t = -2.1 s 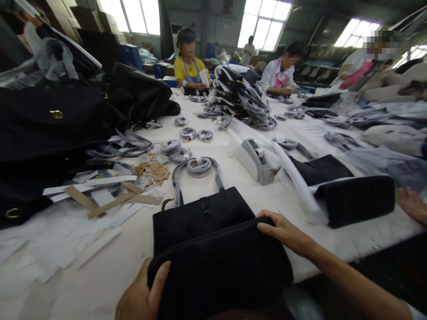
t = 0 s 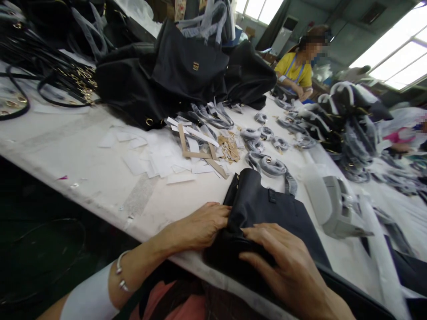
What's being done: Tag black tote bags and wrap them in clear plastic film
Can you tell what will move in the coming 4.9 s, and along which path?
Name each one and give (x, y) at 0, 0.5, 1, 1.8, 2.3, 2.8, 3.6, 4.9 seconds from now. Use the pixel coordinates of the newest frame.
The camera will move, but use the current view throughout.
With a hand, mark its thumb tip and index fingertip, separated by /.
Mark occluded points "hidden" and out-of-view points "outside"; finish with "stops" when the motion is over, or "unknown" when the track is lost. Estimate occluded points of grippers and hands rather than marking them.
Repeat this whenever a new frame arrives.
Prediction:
black tote bag: (270, 231) (277, 232) (275, 233) (262, 238) (268, 242) (260, 230) (286, 259) (268, 246)
translucent plastic film strip: (375, 236) (375, 236) (375, 236) (375, 236) (375, 236) (382, 228) (271, 200) (218, 160)
left hand: (225, 230)/(235, 240) (236, 217)/(228, 217) (228, 214)/(224, 209) (237, 203)/(226, 200) (240, 205)/(231, 192) (237, 215)/(244, 201) (246, 221)/(262, 214) (245, 208)/(235, 205)
right hand: (246, 254)/(243, 243) (242, 259)/(236, 238) (236, 238)/(234, 226) (323, 260)/(310, 248) (329, 255)/(315, 254) (387, 241)/(393, 238) (286, 214)/(276, 198) (337, 277)/(324, 279)

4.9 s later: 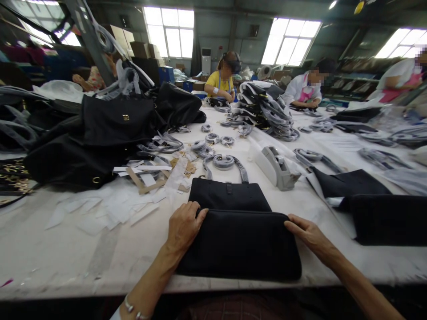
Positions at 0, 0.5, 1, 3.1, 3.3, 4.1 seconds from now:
translucent plastic film strip: (175, 182) (314, 242) (332, 246) (336, 230) (341, 235) (178, 188)
right hand: (286, 222)/(286, 229) (326, 238)/(320, 234) (310, 235)/(302, 238) (387, 222)/(376, 223) (408, 231)/(410, 231) (230, 212)/(239, 220)

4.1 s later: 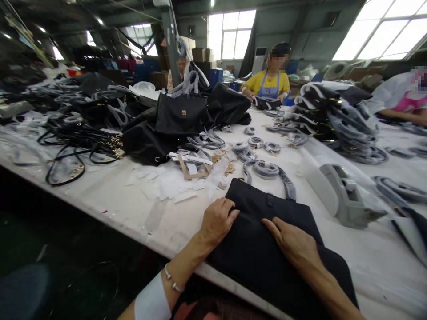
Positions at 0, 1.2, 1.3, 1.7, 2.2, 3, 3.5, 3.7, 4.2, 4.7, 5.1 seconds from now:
black tote bag: (270, 238) (268, 238) (269, 239) (270, 241) (269, 240) (271, 243) (272, 241) (269, 241) (262, 242) (268, 243) (269, 243)
translucent plastic film strip: (217, 182) (186, 204) (182, 206) (187, 228) (199, 228) (168, 219) (169, 218) (193, 217) outside stops
left hand: (235, 210)/(233, 208) (165, 192)/(162, 194) (149, 196)/(144, 197) (208, 212)/(214, 205) (197, 220)/(191, 223) (133, 202)/(128, 205) (197, 224)/(198, 228) (185, 217)/(186, 221) (211, 209)/(218, 196) (247, 237)/(255, 223) (213, 227)/(241, 229)
right hand: (265, 223)/(275, 235) (266, 221)/(275, 234) (266, 221)/(275, 234) (267, 222)/(276, 236) (266, 222)/(276, 236) (267, 223)/(276, 236) (267, 221)/(276, 235) (267, 222)/(275, 234) (265, 218)/(274, 230) (311, 236)/(313, 243) (326, 245)/(327, 239)

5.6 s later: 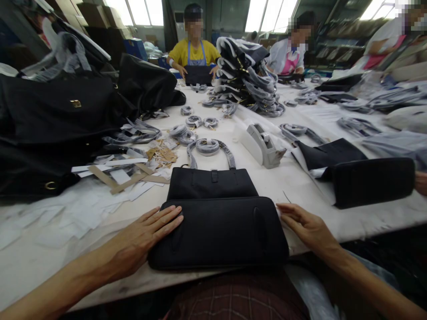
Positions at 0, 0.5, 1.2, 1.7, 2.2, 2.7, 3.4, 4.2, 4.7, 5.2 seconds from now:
black tote bag: (217, 218) (217, 217) (217, 207) (217, 195) (219, 189) (217, 184) (210, 183) stops
translucent plastic film strip: (294, 219) (291, 221) (319, 234) (314, 221) (288, 200) (300, 180) (300, 180) (294, 168) (291, 167) (319, 162)
left hand: (142, 241)/(182, 220) (151, 250)/(182, 219) (170, 218)/(180, 204) (176, 190)/(173, 187) (185, 180)/(195, 169) (200, 178)/(202, 172) (219, 199)/(222, 179) (218, 195)/(222, 177) stops
right hand: (283, 217)/(276, 204) (285, 217)/(274, 208) (268, 212)/(262, 201) (262, 187)/(269, 200) (250, 176)/(262, 194) (208, 199)/(202, 179) (255, 165)/(249, 160) (267, 174)/(268, 174) (281, 173)/(280, 174) (292, 169)/(286, 165)

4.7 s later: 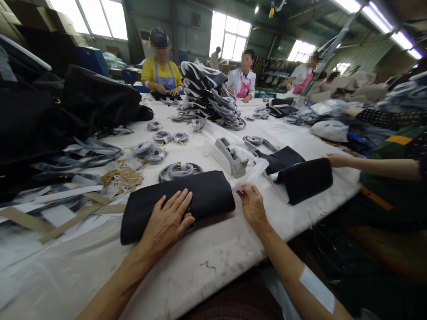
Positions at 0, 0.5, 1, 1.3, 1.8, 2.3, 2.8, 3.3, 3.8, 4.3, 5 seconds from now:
black tote bag: (179, 205) (179, 205) (179, 203) (179, 203) (178, 203) (179, 203) (182, 201) (188, 203) (190, 202) (188, 200) (187, 198)
translucent plastic film strip: (251, 177) (268, 171) (199, 206) (194, 208) (192, 207) (192, 205) (190, 204) (193, 203) (193, 204) (183, 207) (171, 214)
left hand: (189, 215)/(192, 195) (190, 215)/(193, 196) (192, 221)/(192, 197) (183, 216)/(180, 205) (172, 206)/(166, 216) (168, 209)/(160, 218) (140, 208)/(132, 221) (143, 233)/(152, 231) (103, 237)/(92, 241) (96, 248)/(100, 257) (136, 227)/(143, 212)
right hand: (244, 183)/(244, 184) (250, 180)/(247, 176) (200, 211)/(188, 208) (196, 213)/(182, 206) (195, 216)/(183, 205) (196, 222)/(183, 212) (179, 238)/(173, 215) (181, 235)/(173, 215) (182, 233)/(173, 215) stops

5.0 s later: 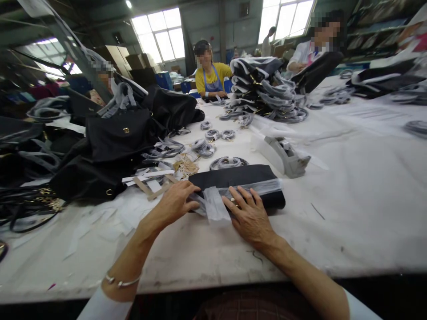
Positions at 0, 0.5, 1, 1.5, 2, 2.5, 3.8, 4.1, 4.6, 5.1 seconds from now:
translucent plastic film strip: (223, 197) (223, 194) (242, 189) (243, 183) (245, 192) (248, 190) (237, 190) stops
left hand: (197, 202)/(202, 192) (212, 207)/(206, 208) (240, 204)/(236, 202) (239, 194)/(234, 196) (243, 192)/(236, 194) (241, 188)/(234, 193) (218, 188)/(215, 192) (212, 189)/(209, 191) stops
right hand: (231, 214)/(224, 198) (231, 215)/(225, 200) (231, 217)/(226, 202) (245, 198)/(250, 187) (261, 193)/(266, 198) (283, 182)/(268, 179) (266, 183)/(269, 187) (271, 180)/(274, 185) (266, 176)/(275, 178) (268, 180)/(281, 182)

